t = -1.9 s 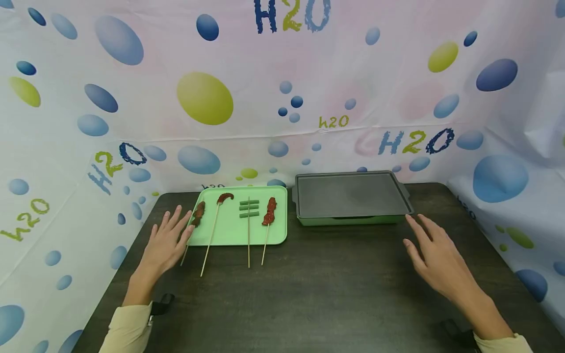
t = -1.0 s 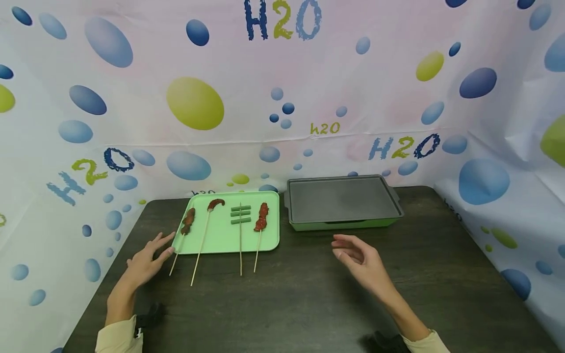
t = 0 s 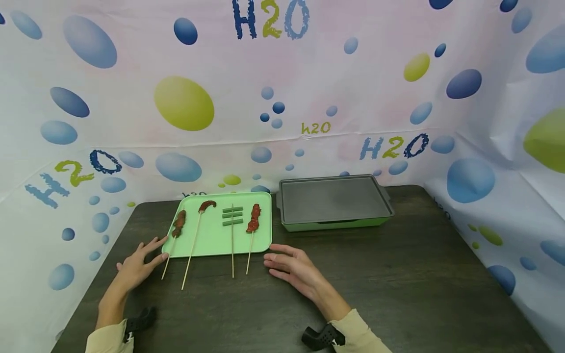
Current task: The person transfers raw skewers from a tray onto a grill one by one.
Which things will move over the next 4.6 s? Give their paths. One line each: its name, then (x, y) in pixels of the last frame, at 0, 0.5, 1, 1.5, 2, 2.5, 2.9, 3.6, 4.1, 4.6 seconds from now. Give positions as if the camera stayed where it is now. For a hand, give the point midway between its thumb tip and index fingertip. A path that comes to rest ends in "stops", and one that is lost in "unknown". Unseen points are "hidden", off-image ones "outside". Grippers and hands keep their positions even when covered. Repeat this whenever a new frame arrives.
red meat skewer: (252, 233) (252, 233) (253, 232) (255, 232) (255, 229) (266, 217) (283, 210) (300, 207) stops
right hand: (270, 251) (257, 258) (252, 261) (253, 261) (255, 261) (270, 252) (288, 242) (305, 237) (308, 237) (313, 225)

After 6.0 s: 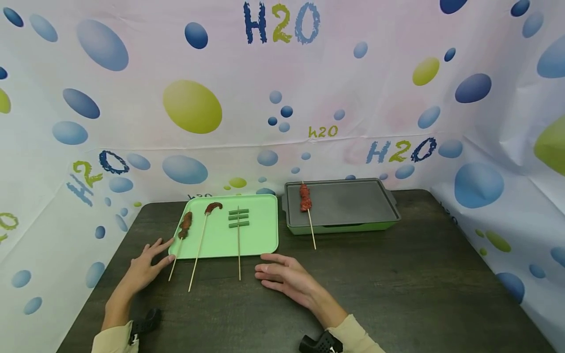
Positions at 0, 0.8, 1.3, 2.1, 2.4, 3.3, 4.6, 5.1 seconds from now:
green vegetable skewer: (239, 236) (239, 236) (238, 237) (240, 231) (249, 226) (292, 218) (329, 209) (332, 211)
right hand: (261, 262) (243, 264) (238, 263) (244, 264) (253, 261) (299, 252) (338, 240) (340, 239)

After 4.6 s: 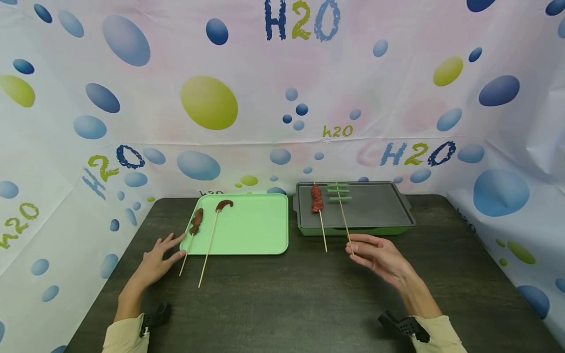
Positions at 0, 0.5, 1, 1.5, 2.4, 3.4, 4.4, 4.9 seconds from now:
right hand: (351, 242) (352, 242) (357, 232) (338, 238) (277, 263) (229, 263) (205, 265) (205, 263)

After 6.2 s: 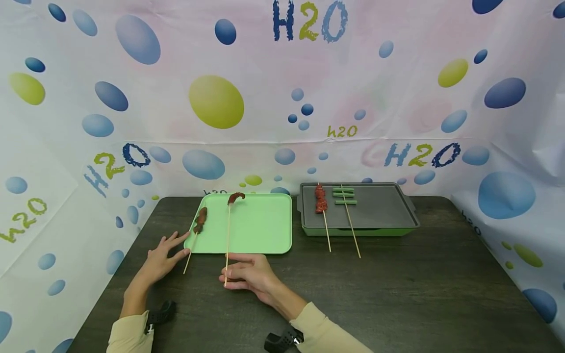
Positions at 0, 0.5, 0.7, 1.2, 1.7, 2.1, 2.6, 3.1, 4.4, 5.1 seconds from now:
curved octopus tentacle skewer: (228, 233) (240, 233) (248, 232) (268, 230) (292, 229) (305, 230) (331, 225) (351, 225) (374, 224) (374, 224)
right hand: (224, 265) (238, 266) (246, 266) (270, 263) (295, 261) (309, 263) (337, 259) (356, 258) (385, 252) (393, 242)

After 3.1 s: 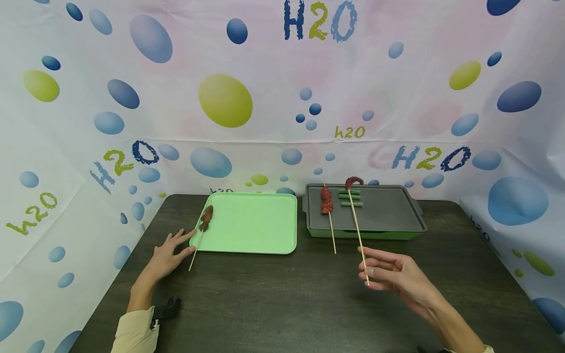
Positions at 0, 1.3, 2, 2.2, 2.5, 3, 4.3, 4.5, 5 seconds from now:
curved octopus tentacle skewer: (358, 226) (381, 225) stops
right hand: (363, 259) (393, 254) (401, 244) (390, 244) (368, 244) (324, 246) (231, 257) (221, 257) (204, 258)

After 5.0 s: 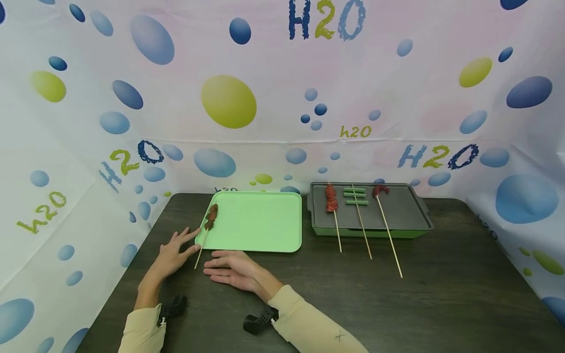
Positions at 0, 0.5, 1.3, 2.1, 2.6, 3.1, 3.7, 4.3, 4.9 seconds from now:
brown meat skewer: (207, 230) (207, 230) (208, 230) (212, 230) (221, 229) (231, 225) (250, 224) (277, 218) (300, 218)
right hand: (211, 258) (205, 256) (200, 255) (204, 254) (217, 254) (231, 252) (252, 254) (281, 251) (307, 253)

